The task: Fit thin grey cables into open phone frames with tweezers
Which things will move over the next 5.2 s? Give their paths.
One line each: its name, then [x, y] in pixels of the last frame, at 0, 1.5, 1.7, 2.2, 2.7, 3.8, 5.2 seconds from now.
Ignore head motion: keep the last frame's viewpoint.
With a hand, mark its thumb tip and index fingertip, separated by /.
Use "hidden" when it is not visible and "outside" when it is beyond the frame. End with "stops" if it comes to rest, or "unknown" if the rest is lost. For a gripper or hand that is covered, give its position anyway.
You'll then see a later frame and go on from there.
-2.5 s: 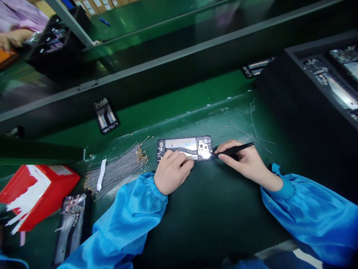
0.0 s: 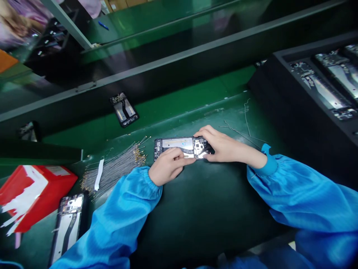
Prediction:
black tweezers: [207, 148] [195, 144] [193, 148] [193, 150] [189, 152] [168, 167] [186, 132]
open phone frame: [182, 148] [179, 148] [179, 149] [178, 149] [176, 150] [185, 149] [221, 69]
open phone frame: [124, 109] [124, 109] [124, 109] [124, 109] [124, 109] [124, 109] [173, 118]
left hand: [185, 161]/[196, 160] [185, 163]/[193, 163] [184, 160]/[192, 161] [184, 155]/[187, 157] [183, 159]/[186, 162] [160, 144]/[163, 142] [110, 161]/[100, 163]
right hand: [206, 154]/[194, 138] [198, 154]/[192, 135] [197, 153]/[187, 139] [195, 155]/[187, 142] [197, 155]/[189, 146] [164, 166]/[163, 146] [182, 132]/[186, 122]

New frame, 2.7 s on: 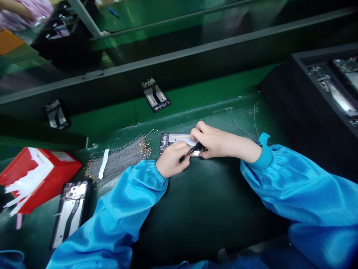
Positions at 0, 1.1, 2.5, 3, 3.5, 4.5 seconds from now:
black tweezers: [195, 149] [173, 161] [193, 129] [196, 139] [199, 150] [185, 147]
open phone frame: [185, 145] [195, 144] [245, 63] stops
open phone frame: [155, 95] [155, 95] [182, 113] [186, 122] [190, 131] [203, 145]
left hand: [189, 155]/[192, 158] [167, 137]/[171, 136] [114, 151]/[105, 153] [80, 147]/[77, 146] [118, 146]/[114, 139] [165, 140]/[165, 141]
right hand: [202, 152]/[195, 142] [169, 160]/[169, 141] [189, 128]/[194, 119] unknown

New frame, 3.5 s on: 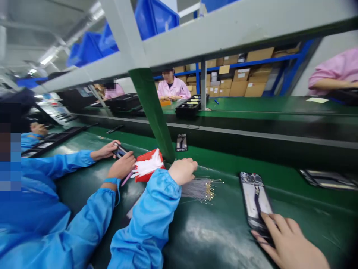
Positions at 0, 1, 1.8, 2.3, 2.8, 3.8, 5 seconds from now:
black tweezers: [264, 236] [252, 218] [263, 215] [262, 215] [259, 221] outside outside
open phone frame: [257, 205] [276, 232] [276, 231] [276, 231] [276, 231] [254, 219] [249, 216]
thin grey cable: hidden hidden [235, 209] [235, 210] [235, 210] [257, 261] [277, 252]
left hand: [194, 176]/[194, 170] [227, 195]/[226, 196] [233, 210]/[229, 212] [233, 211]/[229, 213] [233, 211]/[229, 213] [250, 239]/[246, 241] [268, 248]/[262, 250]
right hand: [257, 236]/[257, 223] [248, 215]/[246, 214] [252, 213]/[247, 210] [251, 213]/[246, 210] [250, 218]/[244, 213] [313, 265]/[308, 261] outside/[299, 264]

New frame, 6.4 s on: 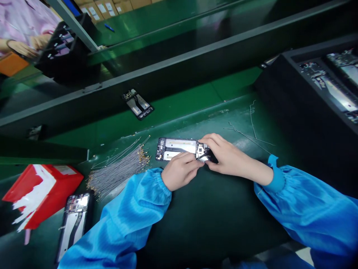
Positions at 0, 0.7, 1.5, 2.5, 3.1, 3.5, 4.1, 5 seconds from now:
black tweezers: [208, 153] [207, 151] [206, 147] [205, 147] [204, 145] [201, 146] [195, 147] [192, 151]
left hand: [199, 166]/[205, 165] [197, 168]/[203, 165] [192, 164]/[201, 161] [191, 164]/[200, 162] [189, 165]/[198, 166] [189, 164]/[197, 165] [189, 159]/[194, 160] [187, 158]/[188, 153]
right hand: [208, 160]/[198, 144] [210, 158]/[196, 141] [208, 156]/[194, 139] [204, 156]/[194, 137] [202, 157]/[194, 136] [201, 156]/[190, 140] [199, 155]/[196, 144] [199, 155]/[195, 144]

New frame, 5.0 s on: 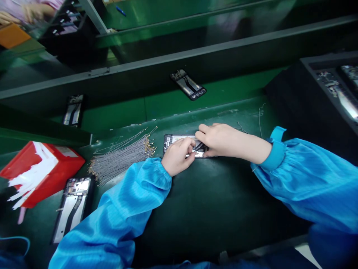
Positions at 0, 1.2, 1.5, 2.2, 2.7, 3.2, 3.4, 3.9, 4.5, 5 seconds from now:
black tweezers: [198, 146] [199, 146] [198, 147] [201, 150] [208, 141] [208, 113] [207, 121] [205, 142] [203, 169] [196, 153]
open phone frame: [189, 146] [190, 145] [190, 146] [189, 146] [191, 146] [179, 108] [169, 89] [182, 82] stops
open phone frame: [188, 84] [188, 84] [188, 84] [188, 84] [188, 84] [188, 84] [188, 84] [218, 76] [193, 141] [214, 140]
left hand: [193, 153]/[195, 148] [191, 154]/[196, 145] [191, 154]/[196, 146] [191, 162]/[198, 153] [190, 158]/[195, 152] [169, 134]/[172, 129] [159, 132]/[155, 122] [157, 146]/[152, 142] [163, 134]/[163, 134] [177, 142]/[178, 144]
right hand: [205, 151]/[202, 140] [204, 153]/[201, 141] [204, 153]/[201, 140] [206, 154]/[199, 143] [203, 146]/[202, 138] [205, 123]/[201, 109] [195, 102]/[191, 92] [220, 89]/[231, 81] [195, 168]/[194, 159] [189, 152]/[193, 148]

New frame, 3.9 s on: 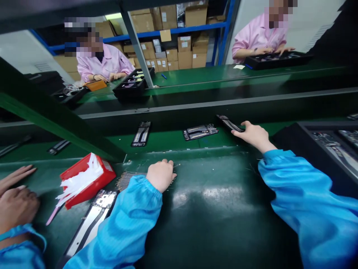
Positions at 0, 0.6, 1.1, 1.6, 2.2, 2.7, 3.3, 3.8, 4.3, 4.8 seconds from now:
black tweezers: [219, 178] [216, 207] [209, 188] [219, 169] [217, 177] [219, 172] [213, 179] [261, 171] [255, 188] [260, 189]
open phone frame: [230, 124] [208, 175] [227, 177] [227, 176] [227, 176] [227, 176] [227, 176] [227, 176] [210, 175] [208, 174]
thin grey cable: hidden hidden hidden [201, 174] [201, 176] [201, 176] [200, 176] [208, 199] [217, 199] [219, 189]
left hand: [174, 173]/[170, 168] [181, 163]/[181, 163] [193, 173]/[193, 175] [199, 177]/[199, 179] [199, 178]/[198, 180] [199, 178]/[197, 180] [199, 178]/[198, 180] [201, 190]/[203, 191] [209, 191]/[205, 193] [215, 188]/[212, 191]
right hand: [232, 133]/[241, 127] [208, 204]/[207, 193] [203, 185]/[206, 182] [212, 171]/[210, 171] [209, 177]/[208, 177] [209, 174]/[208, 173] [207, 179]/[205, 180] [251, 169]/[251, 172] [242, 188]/[239, 184] [244, 190]/[243, 187]

